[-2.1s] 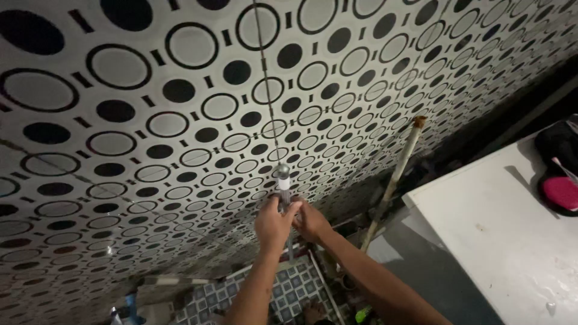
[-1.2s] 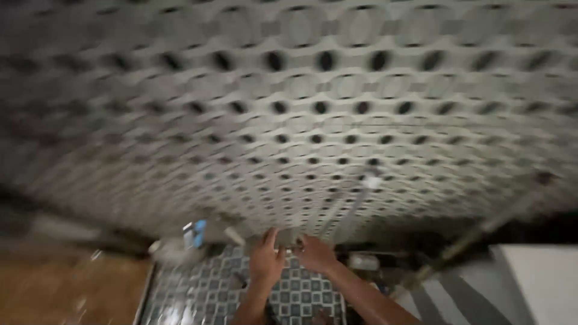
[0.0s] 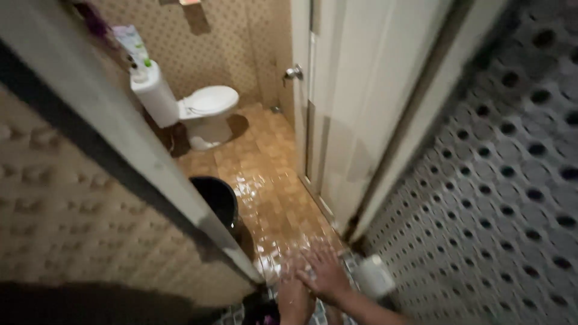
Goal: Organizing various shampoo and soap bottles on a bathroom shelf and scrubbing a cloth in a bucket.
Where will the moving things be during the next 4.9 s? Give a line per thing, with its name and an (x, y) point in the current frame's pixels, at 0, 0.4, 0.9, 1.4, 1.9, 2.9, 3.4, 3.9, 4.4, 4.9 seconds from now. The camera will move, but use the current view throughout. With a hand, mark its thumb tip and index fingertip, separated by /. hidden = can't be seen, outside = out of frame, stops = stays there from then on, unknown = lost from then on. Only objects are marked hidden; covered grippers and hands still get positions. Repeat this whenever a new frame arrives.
small clear bottle with black pump: (137, 72) (137, 72) (137, 72) (137, 72) (137, 72) (124, 85) stops
small white and blue tube: hidden hidden hidden (144, 63) (144, 63) (113, 52) (108, 48) (100, 35) outside outside
green and white tube: (145, 58) (145, 58) (145, 58) (145, 58) (145, 58) (145, 58) (145, 58) (145, 58) (140, 68) (134, 79)
left hand: (310, 289)/(304, 262) (272, 215)/(256, 193) (239, 153)/(220, 138) (218, 110)/(201, 96) (191, 95)/(171, 84) (127, 86)/(120, 80) (127, 86)/(121, 87) stops
right hand: (300, 276)/(301, 252) (285, 210)/(291, 190) (254, 145)/(260, 133) (231, 108)/(232, 94) (199, 91)/(197, 81) (131, 78)/(130, 74) (129, 84)/(131, 85) (127, 86)/(130, 87) (129, 65)/(128, 60) (135, 77)/(135, 76)

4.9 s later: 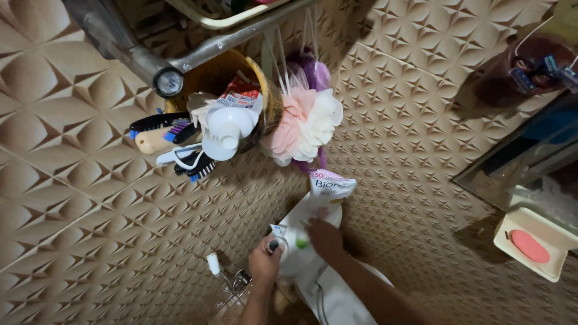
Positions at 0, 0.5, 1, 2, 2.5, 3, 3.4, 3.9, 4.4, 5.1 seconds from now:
small clear bottle with black pump: (274, 248) (276, 251) (272, 257) hidden hidden hidden hidden hidden hidden (241, 269)
green and white tube: (303, 239) (289, 241) (266, 250) stops
Biore refill pouch: (329, 194) (329, 194) (317, 202) (288, 211) (302, 201) (302, 204) (299, 201) (298, 194) (293, 195) (293, 195)
left hand: (282, 248)/(273, 241) (285, 250)/(273, 241) (280, 256)/(268, 240) (274, 255)/(276, 248) (274, 258)/(276, 251) (278, 257)/(282, 248) (280, 252)/(277, 248) (273, 247)/(273, 245) (222, 219)/(220, 216) (165, 186)/(129, 168)
right hand: (309, 229)/(311, 221) (296, 233)/(298, 225) (325, 193)/(330, 194) (293, 198)/(298, 200) (308, 191)/(314, 194) (304, 199)/(305, 186) (298, 202)/(305, 186) (295, 212)/(300, 200) (220, 186)/(241, 145) (198, 165)/(204, 139)

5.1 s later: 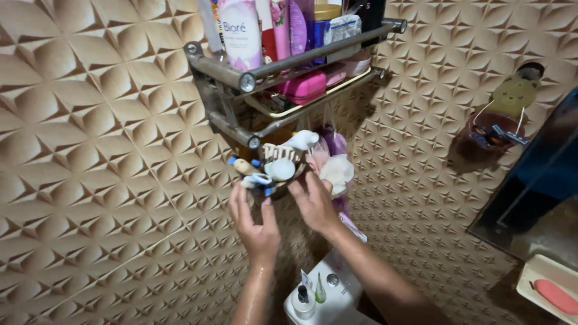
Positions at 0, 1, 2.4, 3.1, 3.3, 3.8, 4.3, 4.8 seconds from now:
toothpaste tube with white cap: (301, 142) (301, 142) (270, 147) (242, 175) stops
left hand: (266, 200)/(243, 183) (262, 213)/(239, 194) (265, 180)/(245, 174) (269, 182)/(249, 179) (270, 183)/(250, 177) (270, 185)/(248, 178) (265, 188)/(244, 185) (287, 216)/(262, 208)
right hand: (290, 186)/(294, 167) (309, 194)/(314, 175) (284, 174)/(299, 152) (284, 171)/(303, 152) (292, 169)/(303, 154) (299, 163)/(303, 160) (283, 184)/(303, 159) (292, 195)/(299, 174)

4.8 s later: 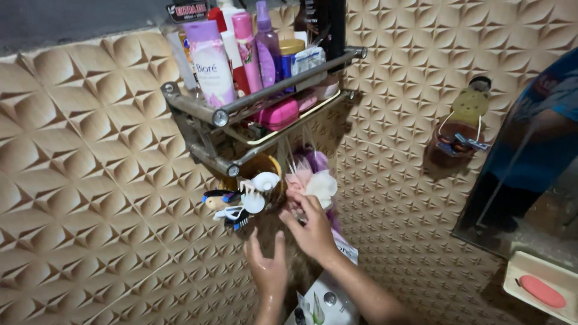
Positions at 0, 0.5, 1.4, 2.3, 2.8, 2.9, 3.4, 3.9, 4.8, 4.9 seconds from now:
white Biore bottle with purple cap: (210, 65) (210, 65) (176, 87) (151, 77) (145, 79) (145, 82) (145, 80) (135, 85) (142, 82) (140, 79)
purple spray bottle: (267, 50) (267, 50) (267, 50) (162, 61) (148, 69) (142, 73) stops
pink Marina bottle: (247, 52) (247, 52) (247, 52) (247, 52) (247, 52) (247, 52) (183, 71) (177, 72) (178, 71) (176, 67)
left hand: (280, 235)/(257, 228) (313, 243)/(297, 220) (198, 104)/(158, 100) (179, 96)/(141, 93) (170, 91)/(118, 91) (175, 93)/(118, 91) (188, 99)/(123, 86) (190, 112)/(119, 93) (192, 106)/(123, 93) (190, 96)/(129, 94)
right hand: (284, 215)/(290, 194) (299, 183)/(305, 175) (229, 77)/(241, 67) (175, 57)/(190, 44) (168, 67)/(186, 57) (195, 40)/(202, 43) (194, 59)/(195, 28) (187, 62)/(191, 30) (185, 68)/(197, 23) (185, 65)/(197, 23)

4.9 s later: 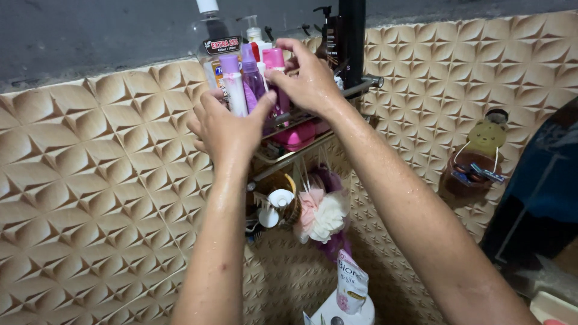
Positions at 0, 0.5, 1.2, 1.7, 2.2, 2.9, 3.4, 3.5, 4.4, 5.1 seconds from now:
white Biore bottle with purple cap: (233, 87) (243, 86) (245, 84) (223, 68) (182, 66) (192, 90) (241, 181) (239, 178) (205, 183) (204, 189)
purple spray bottle: (253, 79) (263, 85) (317, 48) (321, 69) (341, 50) (289, 90) (239, 106) (236, 107) (213, 138) (209, 143)
pink Marina bottle: (275, 78) (277, 72) (277, 72) (277, 72) (277, 72) (277, 72) (277, 72) (277, 72) outside (292, 57)
left hand: (271, 103)/(220, 99) (250, 97)/(235, 95) (261, 100)/(242, 98) (231, 71)/(220, 78) (179, 75)/(180, 73) (189, 95)/(195, 85) (231, 192)/(249, 157) (231, 189)/(246, 156) (197, 174)/(224, 148) (198, 173)/(221, 156)
right hand: (267, 77)/(280, 41) (250, 91)/(287, 98) (327, 13)/(333, 28) (313, 74)/(318, 61) (350, 32)/(356, 29) (295, 89)/(293, 86) (253, 143)/(251, 124) (258, 122)/(252, 112) outside (287, 64)/(289, 16)

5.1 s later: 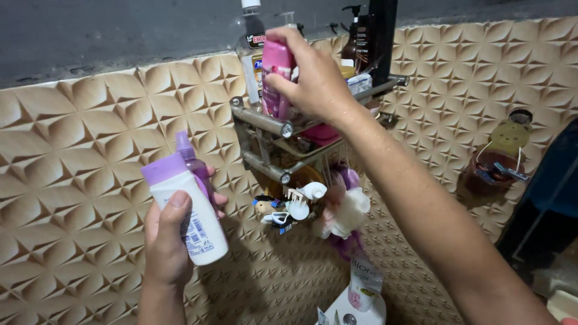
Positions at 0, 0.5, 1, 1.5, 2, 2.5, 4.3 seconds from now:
white Biore bottle with purple cap: (187, 209) (190, 209) (193, 210) (190, 208) (183, 211) (186, 198) (153, 216)
purple spray bottle: (194, 165) (198, 164) (201, 166) (199, 163) (191, 168) (184, 159) (156, 173)
pink Marina bottle: (276, 77) (275, 80) (275, 80) (275, 80) (275, 80) (275, 80) (177, 156)
red and white Lifebuoy bottle: (241, 96) (241, 96) (302, 72) (317, 30) (335, 29) (294, 69) (296, 82)
left hand: (180, 194)/(204, 173) (187, 194)/(208, 171) (187, 194)/(206, 171) (184, 191)/(205, 169) (174, 196)/(202, 174) (177, 186)/(192, 166) (145, 218)/(157, 187)
right hand: (269, 80)/(271, 33) (278, 62)/(291, 20) (290, 84)/(301, 76) (307, 34)/(313, 33) (329, 26)/(334, 24) (285, 77)/(297, 65) unknown

